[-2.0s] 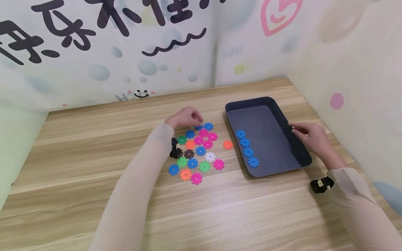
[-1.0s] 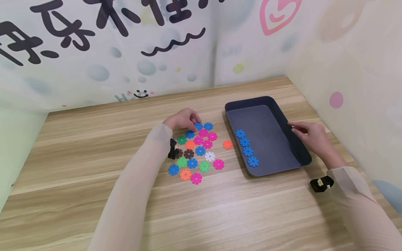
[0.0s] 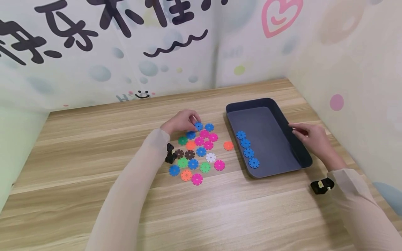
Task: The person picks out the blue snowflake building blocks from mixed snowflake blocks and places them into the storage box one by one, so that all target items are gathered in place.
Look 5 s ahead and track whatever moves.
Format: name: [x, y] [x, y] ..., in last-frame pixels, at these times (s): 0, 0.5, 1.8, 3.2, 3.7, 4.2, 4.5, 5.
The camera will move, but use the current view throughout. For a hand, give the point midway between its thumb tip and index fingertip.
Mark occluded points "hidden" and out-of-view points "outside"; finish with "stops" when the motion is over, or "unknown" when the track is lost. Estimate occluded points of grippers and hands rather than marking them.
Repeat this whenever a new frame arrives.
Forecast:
blue snowflake block: [199, 126] [202, 124] [234, 120] [238, 125] [238, 125] [237, 128] stops
left hand: [198, 125] [201, 122] [232, 117] [238, 119] [238, 120] [242, 116] [241, 116] [240, 125]

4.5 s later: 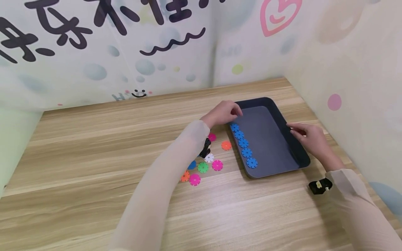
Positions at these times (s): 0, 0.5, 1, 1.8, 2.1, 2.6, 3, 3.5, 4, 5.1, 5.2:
blue snowflake block: [208, 128] [208, 128] [208, 128] [208, 128] [208, 128] [208, 127] [208, 127] [208, 126] [208, 126] [227, 124] [230, 126]
left hand: [239, 116] [238, 125] [238, 126] [219, 117] [208, 123] [207, 126] [207, 126] [207, 126] [206, 124] [225, 121] [229, 122]

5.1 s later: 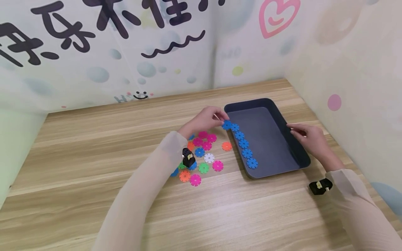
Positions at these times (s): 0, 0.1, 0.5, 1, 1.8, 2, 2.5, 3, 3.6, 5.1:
blue snowflake block: [227, 125] [230, 126] [245, 132] [259, 146] [264, 159] stops
left hand: [226, 122] [229, 123] [245, 129] [259, 142] [265, 152] [265, 153] [265, 153] [260, 145] [231, 132] [189, 135]

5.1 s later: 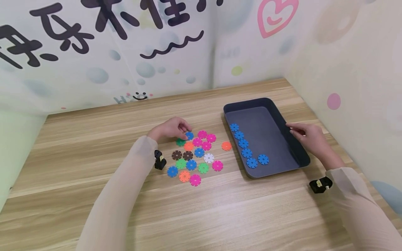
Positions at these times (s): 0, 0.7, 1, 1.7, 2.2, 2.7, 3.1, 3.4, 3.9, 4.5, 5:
blue snowflake block: [189, 136] [189, 136] [189, 135] [190, 135] [192, 133] [212, 133] [235, 139] [249, 143] [257, 147] stops
left hand: [188, 135] [188, 136] [188, 135] [188, 134] [192, 130] [212, 130] [234, 136] [249, 140] [258, 142] stops

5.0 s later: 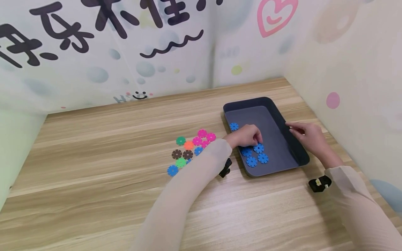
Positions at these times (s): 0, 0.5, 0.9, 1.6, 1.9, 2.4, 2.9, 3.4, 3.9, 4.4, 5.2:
left hand: [258, 142] [260, 138] [253, 136] [211, 142] [200, 148] [199, 152] stops

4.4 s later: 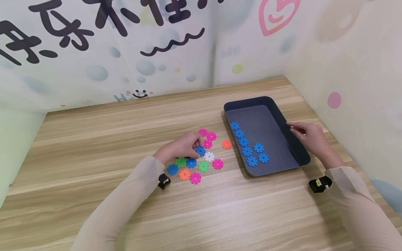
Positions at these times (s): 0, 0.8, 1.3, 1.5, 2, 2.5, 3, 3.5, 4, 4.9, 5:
blue snowflake block: [200, 151] [202, 152] [207, 148] [214, 146] [238, 138] [251, 136] [254, 136] stops
left hand: [200, 151] [201, 152] [207, 146] [213, 143] [237, 135] [251, 133] [252, 131] [252, 133] [253, 133] [235, 127] [229, 128]

